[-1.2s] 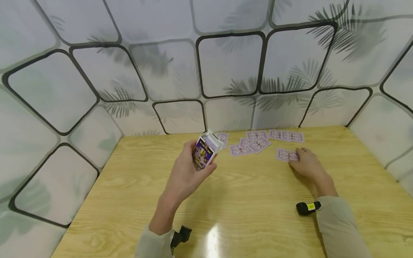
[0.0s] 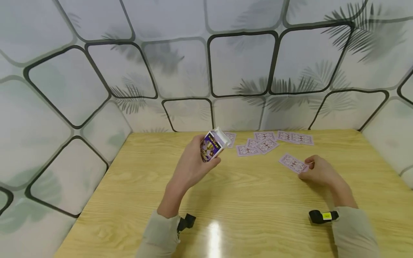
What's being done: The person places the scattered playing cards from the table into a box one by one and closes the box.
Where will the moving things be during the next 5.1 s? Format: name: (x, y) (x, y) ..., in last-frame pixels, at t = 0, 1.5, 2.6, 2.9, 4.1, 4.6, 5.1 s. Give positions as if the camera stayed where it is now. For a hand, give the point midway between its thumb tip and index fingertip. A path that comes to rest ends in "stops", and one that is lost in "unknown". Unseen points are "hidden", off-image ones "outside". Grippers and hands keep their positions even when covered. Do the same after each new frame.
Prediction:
purple playing card box: (211, 147) (213, 149) (212, 150) (212, 151) (225, 159) stops
lilac-backed playing card: (294, 164) (294, 171) (288, 158) (291, 154) (256, 145) (254, 149) (252, 152)
left hand: (212, 147) (214, 150) (213, 152) (214, 152) (228, 160) stops
right hand: (301, 169) (302, 174) (298, 158) (302, 152) (270, 145) (269, 146) (267, 149)

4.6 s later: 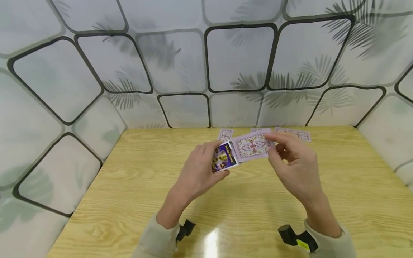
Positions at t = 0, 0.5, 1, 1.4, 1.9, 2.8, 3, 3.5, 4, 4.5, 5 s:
purple playing card box: (223, 157) (223, 157) (222, 157) (222, 157) (223, 158) (223, 158) (224, 158) (224, 159) (224, 157) (221, 154) (209, 146)
lilac-backed playing card: (252, 146) (251, 149) (247, 148) (245, 150) (241, 151) (239, 151) (238, 152) (236, 154) (235, 154) hidden hidden
left hand: (224, 158) (225, 158) (224, 158) (224, 158) (225, 158) (225, 158) (225, 158) (226, 159) (226, 158) (222, 156) (209, 148)
right hand: (268, 144) (265, 146) (261, 147) (259, 149) (251, 153) (244, 154) (242, 155) (239, 156) (235, 160) (226, 164) (237, 154)

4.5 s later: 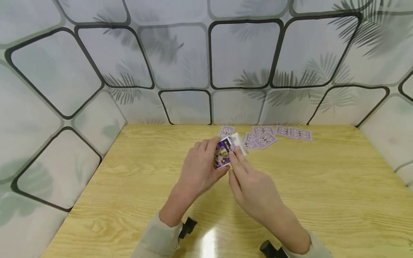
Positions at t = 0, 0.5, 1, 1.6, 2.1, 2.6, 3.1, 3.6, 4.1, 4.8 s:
purple playing card box: (224, 152) (211, 143) (203, 142) (201, 141) (200, 142) (203, 146) (206, 147) (211, 150) (220, 155) (228, 160)
lilac-backed playing card: (226, 132) (226, 132) (227, 134) (224, 150) (238, 168) (270, 174) (278, 172) (277, 151) (275, 137) (256, 147)
left hand: (224, 154) (211, 145) (204, 144) (201, 144) (200, 145) (204, 147) (207, 148) (211, 151) (220, 156) (228, 161)
right hand: (229, 162) (240, 152) (228, 145) (226, 162) (243, 177) (269, 171) (278, 168) (278, 145) (285, 133) (267, 144)

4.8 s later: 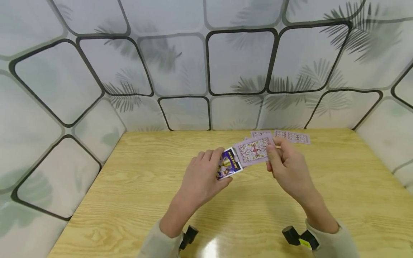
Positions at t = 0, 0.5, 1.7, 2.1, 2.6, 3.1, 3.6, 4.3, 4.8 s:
purple playing card box: (226, 164) (228, 164) (230, 165) (232, 167) (233, 168) (234, 168) (236, 169) (237, 169) (233, 168)
lilac-backed playing card: (254, 150) (255, 152) (248, 157) (246, 159) (244, 159) (245, 158) (246, 162) hidden hidden
left hand: (227, 165) (228, 166) (229, 166) (231, 166) (232, 167) (233, 167) (234, 168) (235, 169) (231, 167)
right hand: (265, 147) (266, 149) (254, 158) (249, 160) (245, 160) (246, 165) (248, 167) (249, 168) (242, 172)

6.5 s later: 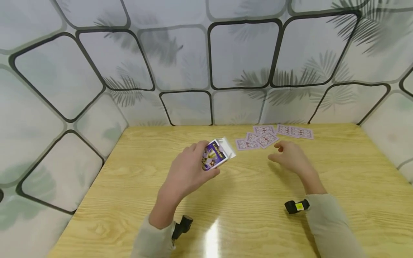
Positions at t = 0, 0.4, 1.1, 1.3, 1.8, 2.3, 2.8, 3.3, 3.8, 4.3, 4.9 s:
purple playing card box: (213, 156) (211, 155) (211, 155) (210, 155) (210, 155) (211, 155) (215, 157) (217, 158) (220, 158) (224, 159) (225, 159)
lilac-backed playing card: (267, 140) (267, 141) (266, 142) (268, 142) (278, 152) (280, 157) (279, 153) (277, 144) (278, 138) (257, 146) (256, 146)
left hand: (213, 157) (211, 158) (211, 158) (210, 157) (209, 157) (210, 158) (214, 159) (216, 159) (219, 160) (225, 160) (226, 160)
right hand: (270, 151) (270, 140) (269, 141) (272, 141) (280, 150) (282, 152) (286, 142) (280, 134) (278, 136) (261, 146) (259, 147)

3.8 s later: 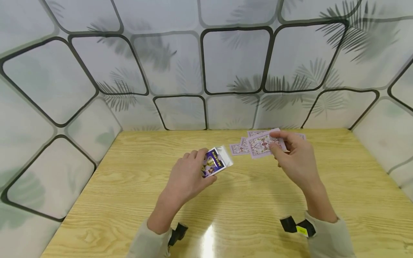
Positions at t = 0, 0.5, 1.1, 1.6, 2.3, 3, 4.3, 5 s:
lilac-backed playing card: (267, 143) (246, 153) (247, 153) (244, 156) (239, 158) (236, 156) (233, 155) (231, 155)
right hand: (270, 140) (253, 151) (251, 151) (246, 154) (247, 152) (243, 150) (238, 153) (234, 155)

